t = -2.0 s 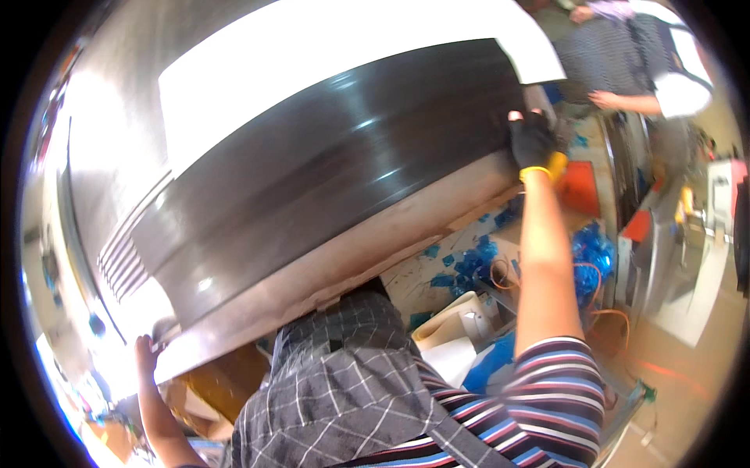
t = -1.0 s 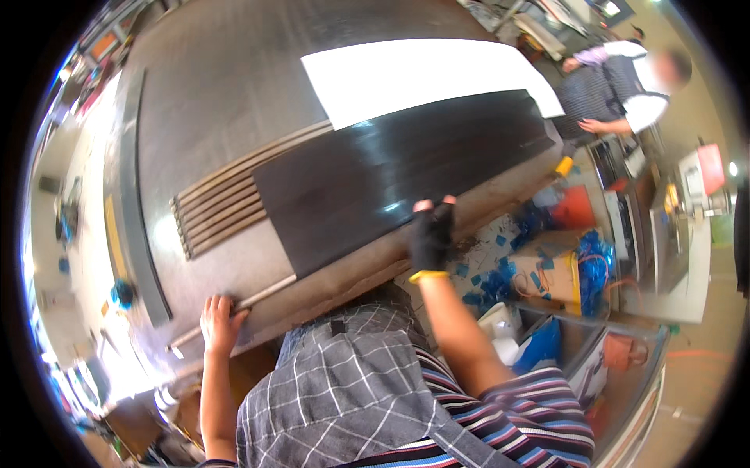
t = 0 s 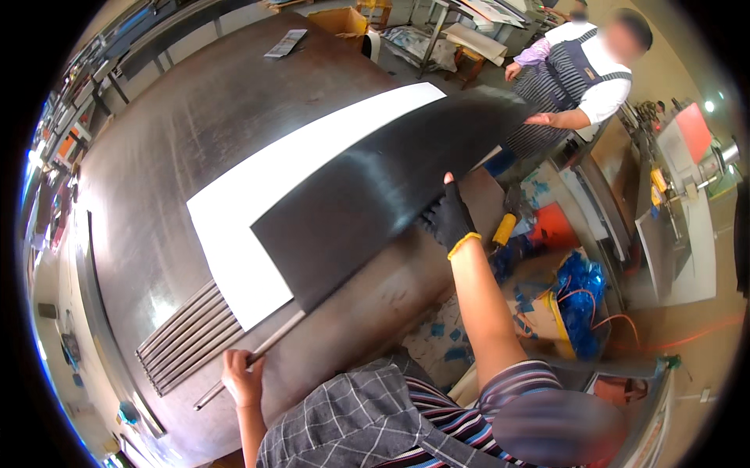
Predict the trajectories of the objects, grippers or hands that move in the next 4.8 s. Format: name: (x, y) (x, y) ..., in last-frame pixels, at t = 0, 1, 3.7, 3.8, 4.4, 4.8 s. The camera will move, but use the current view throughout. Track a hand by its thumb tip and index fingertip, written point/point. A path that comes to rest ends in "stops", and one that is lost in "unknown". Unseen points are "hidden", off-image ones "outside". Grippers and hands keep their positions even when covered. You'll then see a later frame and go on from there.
long thin metal rod: hidden (299, 300) (343, 333) (332, 336) (324, 325) (322, 321)
white backing paper sheet: (299, 164) (298, 208) (340, 261) (326, 255) (266, 314) (273, 312)
left hand: (257, 360)/(247, 357) (177, 385)/(175, 390) (236, 399)/(227, 393) (246, 391)/(236, 387) stops
right hand: (453, 171)/(425, 181) (305, 281)/(307, 242) (445, 216)/(456, 191) (403, 259)/(408, 224) (260, 383)/(259, 370) (259, 372)/(261, 363)

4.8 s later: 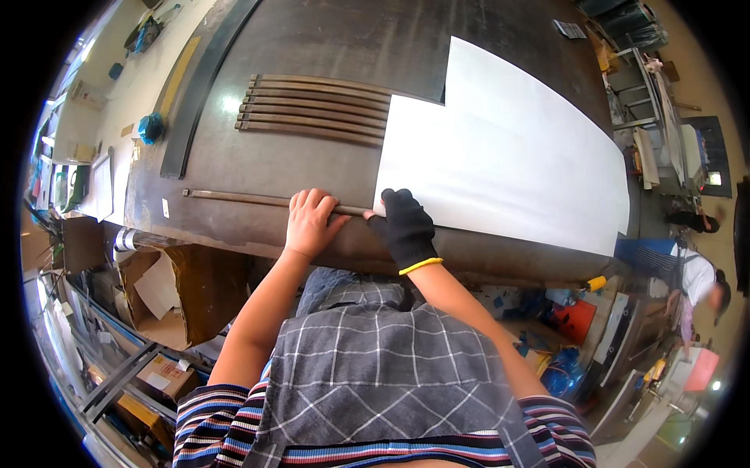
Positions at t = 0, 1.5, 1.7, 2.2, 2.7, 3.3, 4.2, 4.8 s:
long thin metal rod: (393, 216) (415, 209) (415, 209) (415, 209) (415, 209) (428, 218) (462, 232) (453, 224)
white backing paper sheet: (498, 181) (586, 214) (646, 259) (585, 184) (67, 233) hidden hidden hidden
yellow-handled tacking iron: (598, 283) (598, 283) (598, 283) (598, 283) (564, 271) (496, 248) (594, 272) (345, 219)
left hand: (343, 218)/(335, 203) (584, 246)/(573, 243) (575, 245)/(568, 233) (562, 212)/(555, 192) (121, 290)/(112, 290) (268, 204)/(266, 181) (243, 210)/(239, 193) (234, 202)/(226, 185)
right hand: (381, 208)/(390, 203) (577, 231)/(571, 232) (654, 300)/(654, 286) (582, 255)/(601, 245) (579, 253)/(593, 254) (491, 272)/(498, 265) (587, 273)/(587, 280) (351, 245)/(362, 222)

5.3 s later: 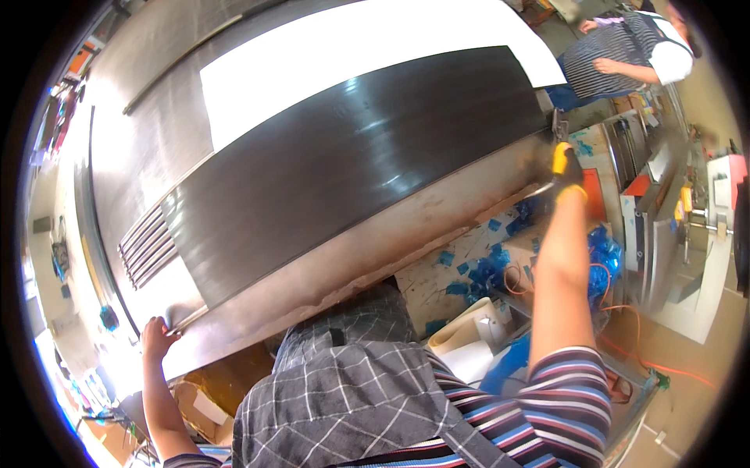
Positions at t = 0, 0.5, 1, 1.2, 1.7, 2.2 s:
yellow-handled tacking iron: (561, 143) (229, 317) (558, 142) (423, 197) (402, 208) (440, 189)
right hand: (569, 146)/(556, 148) (261, 322)/(256, 298) (564, 142)/(555, 150) (435, 224)/(441, 209) (406, 235)/(418, 225) (456, 211)/(457, 199)

